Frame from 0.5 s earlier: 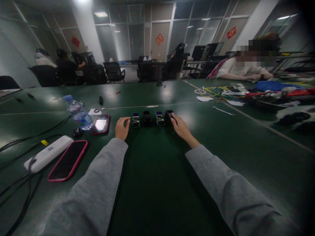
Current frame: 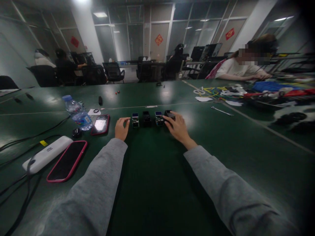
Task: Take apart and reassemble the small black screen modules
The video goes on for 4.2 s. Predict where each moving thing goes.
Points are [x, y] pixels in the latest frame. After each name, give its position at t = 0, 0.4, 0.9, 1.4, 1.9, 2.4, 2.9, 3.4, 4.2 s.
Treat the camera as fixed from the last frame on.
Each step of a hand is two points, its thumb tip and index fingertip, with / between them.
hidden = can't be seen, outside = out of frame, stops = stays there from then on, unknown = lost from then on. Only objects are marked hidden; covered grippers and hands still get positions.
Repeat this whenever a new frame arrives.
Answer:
left hand: [129, 121]/[130, 119] [129, 121]/[130, 119] [129, 121]/[130, 119] [129, 121]/[130, 119] [134, 124]/[133, 120] [136, 125]/[135, 122] [136, 126]/[135, 122] [135, 126]/[135, 122] [126, 119]/[127, 116]
right hand: [167, 122]/[165, 116] [163, 126]/[160, 121] [165, 125]/[161, 121] [166, 124]/[161, 120] [166, 124]/[161, 120] [166, 125]/[161, 120] [175, 119]/[170, 113] [179, 117]/[176, 112] [170, 120]/[171, 115]

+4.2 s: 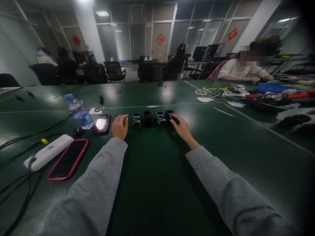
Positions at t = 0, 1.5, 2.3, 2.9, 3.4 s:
left hand: [127, 119]/[128, 116] [128, 125]/[127, 122] stops
right hand: [172, 120]/[173, 115] [171, 120]/[173, 115] [170, 122]/[173, 116] [178, 117]/[180, 117] [176, 117]/[178, 115]

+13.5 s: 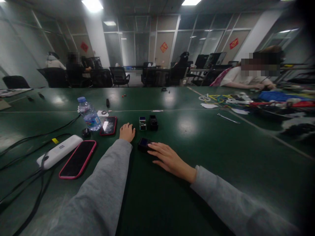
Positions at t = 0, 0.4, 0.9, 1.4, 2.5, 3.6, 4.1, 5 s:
left hand: [134, 129]/[132, 125] [134, 129]/[132, 125] [134, 128]/[132, 125] [134, 128]/[132, 125] [134, 129]/[132, 125] [134, 128]/[132, 125] [134, 128]/[132, 125] [137, 130]/[142, 126]
right hand: [156, 161]/[148, 152] [159, 136]/[155, 128] [152, 131]/[152, 122] [156, 129]/[155, 122] [163, 123]/[162, 121] unknown

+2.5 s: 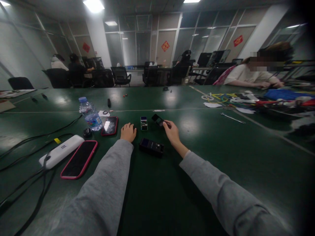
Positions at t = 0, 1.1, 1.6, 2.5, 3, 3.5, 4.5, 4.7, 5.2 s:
green circuit board with screen: [144, 123] [144, 123] [144, 123] [147, 124] [153, 124] [160, 128] [158, 128] [157, 129] [157, 131]
left hand: [136, 129]/[134, 125] [136, 128]/[134, 125] [135, 128]/[133, 125] [138, 130]/[143, 126] [125, 139]/[123, 133] [124, 138]/[121, 131] [139, 135]/[138, 131] stops

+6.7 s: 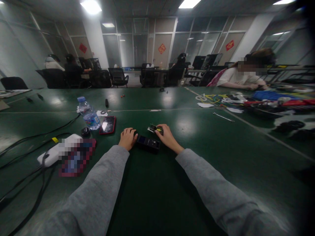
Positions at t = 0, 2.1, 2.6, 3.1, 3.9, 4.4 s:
black module with green back: hidden hidden hidden [241, 137] [155, 128] [155, 128]

